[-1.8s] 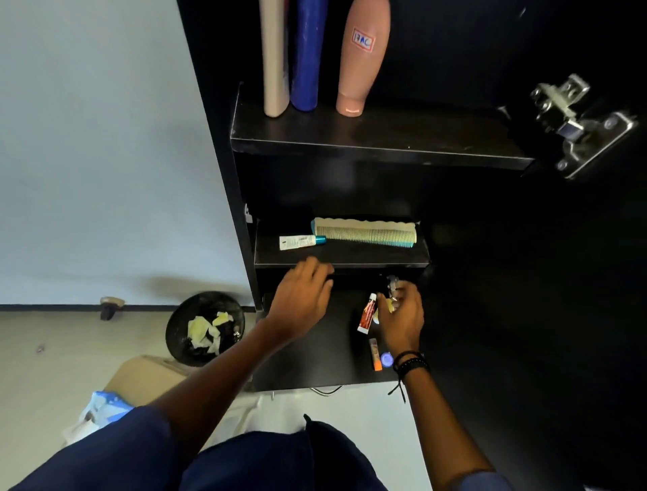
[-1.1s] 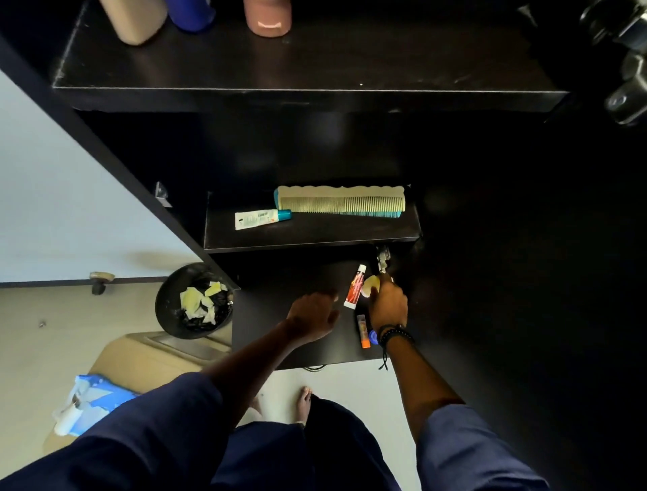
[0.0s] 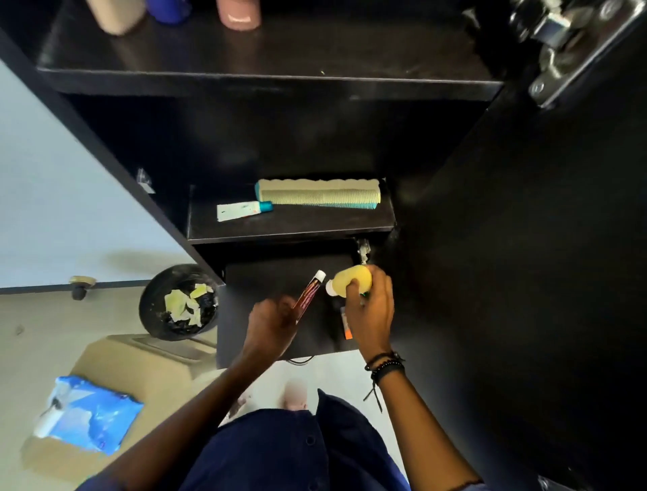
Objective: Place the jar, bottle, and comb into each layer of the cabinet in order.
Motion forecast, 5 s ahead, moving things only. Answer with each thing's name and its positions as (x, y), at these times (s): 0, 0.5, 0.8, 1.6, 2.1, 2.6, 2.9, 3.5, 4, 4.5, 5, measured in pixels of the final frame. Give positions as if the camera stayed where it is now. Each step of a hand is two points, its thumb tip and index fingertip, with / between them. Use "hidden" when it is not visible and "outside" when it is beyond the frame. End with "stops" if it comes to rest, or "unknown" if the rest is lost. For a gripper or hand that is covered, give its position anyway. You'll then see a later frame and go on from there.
red ointment tube with white cap: (307, 295) (252, 243) (242, 209) (227, 198) (217, 204) stops
yellow squeeze bottle: (351, 280) (310, 256) (303, 236) (293, 211) (307, 150) outside outside outside stops
orange lip balm stick: (346, 325) (346, 325) (346, 325) (346, 325) (346, 325) (346, 325) (346, 325) (346, 325) (346, 325) (343, 318) (317, 306)
small round blue balm jar: (357, 327) (357, 327) (357, 327) (357, 327) (357, 327) (357, 327) (357, 327) (357, 327) (357, 327) (344, 321) (330, 313)
left hand: (295, 311)/(294, 313) (228, 253)/(233, 239) (225, 216)/(224, 200) (231, 229)/(239, 199) (240, 193)/(239, 163) (250, 167)/(243, 134) (250, 167)/(241, 131) (270, 214)/(269, 183) (294, 312)/(304, 288) (300, 333)/(304, 310) (297, 320)/(295, 296)
right hand: (356, 282)/(362, 269) (319, 254)/(329, 236) (315, 231)/(330, 208) (276, 219)/(310, 177) (286, 158)/(330, 114) outside outside (340, 156)/(382, 119) (345, 319)/(359, 305) (344, 326)/(348, 316) (313, 318)/(320, 313)

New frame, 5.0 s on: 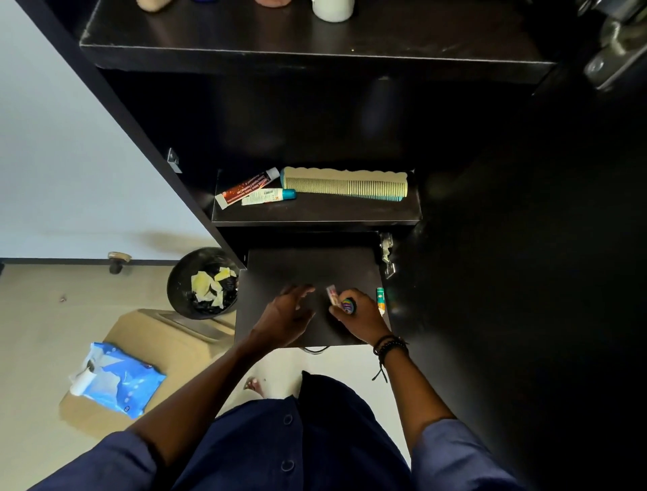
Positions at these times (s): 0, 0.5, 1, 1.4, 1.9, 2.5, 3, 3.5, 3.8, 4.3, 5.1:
orange lip balm stick: (335, 298) (311, 265) (260, 125) (286, 36) (304, 23) (304, 37) (304, 37) (304, 37) (304, 37) (304, 37) (310, 204)
small round blue balm jar: (348, 306) (323, 273) (354, 70) (381, 8) (379, 18) stops
green tube-shaped keychain: (381, 300) (381, 300) (381, 300) (381, 300) (381, 300) (381, 300) (368, 301) (358, 302) (331, 232) (335, 233) (345, 208)
left hand: (313, 309)/(313, 285) (302, 254)/(301, 245) (204, 126)/(191, 103) (230, 16)/outside (238, 2)/outside (322, 239)/(332, 207) (310, 282)/(320, 251) (292, 299)/(298, 266) (296, 229)/(313, 225) (306, 240)/(309, 232) (308, 208)/(302, 213)
right hand: (330, 309)/(337, 304) (306, 273)/(312, 260) (361, 84)/(390, 59) outside (375, 60)/(418, 15) (370, 251)/(400, 215) (366, 306)/(372, 298) (354, 305)/(364, 294) (321, 231)/(317, 227) (324, 231)/(323, 229) (337, 205)/(341, 205)

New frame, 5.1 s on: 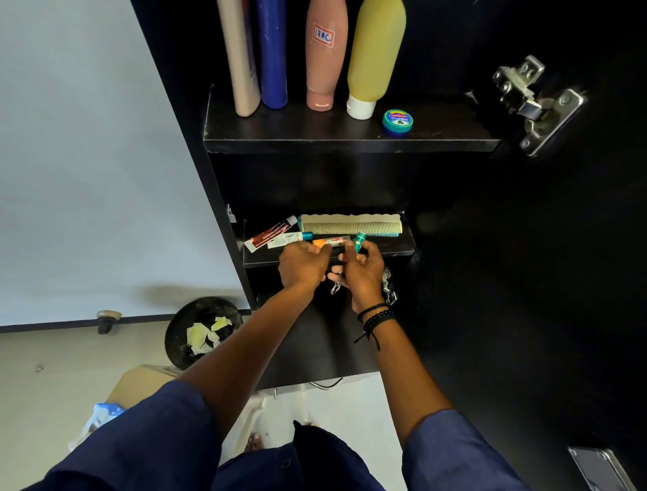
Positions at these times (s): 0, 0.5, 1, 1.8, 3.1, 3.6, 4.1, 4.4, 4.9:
orange lip balm stick: (331, 242) (339, 242) (310, 117) (299, 87) (319, 84) (315, 101) stops
green tube-shaped keychain: (358, 244) (365, 235) (350, 213) (324, 233) stops
black mirrored cabinet door: (541, 289) (541, 289) (541, 289) (541, 289) (541, 289) (541, 289) (541, 289) (541, 289) outside
left hand: (328, 245)/(322, 250) (331, 249)/(328, 236) (323, 119)/(311, 101) (305, 82)/(282, 55) (279, 135)/(272, 93) (266, 158)/(261, 118) (319, 297)/(315, 265) (356, 372)/(352, 335) (407, 453)/(401, 401)
right hand: (350, 242)/(352, 242) (362, 237)/(359, 236) (346, 215)/(344, 210) (327, 191)/(328, 190) (299, 105)/(325, 62) (308, 130)/(358, 83) (341, 298)/(395, 274) (399, 388)/(424, 389) (483, 463)/(528, 481)

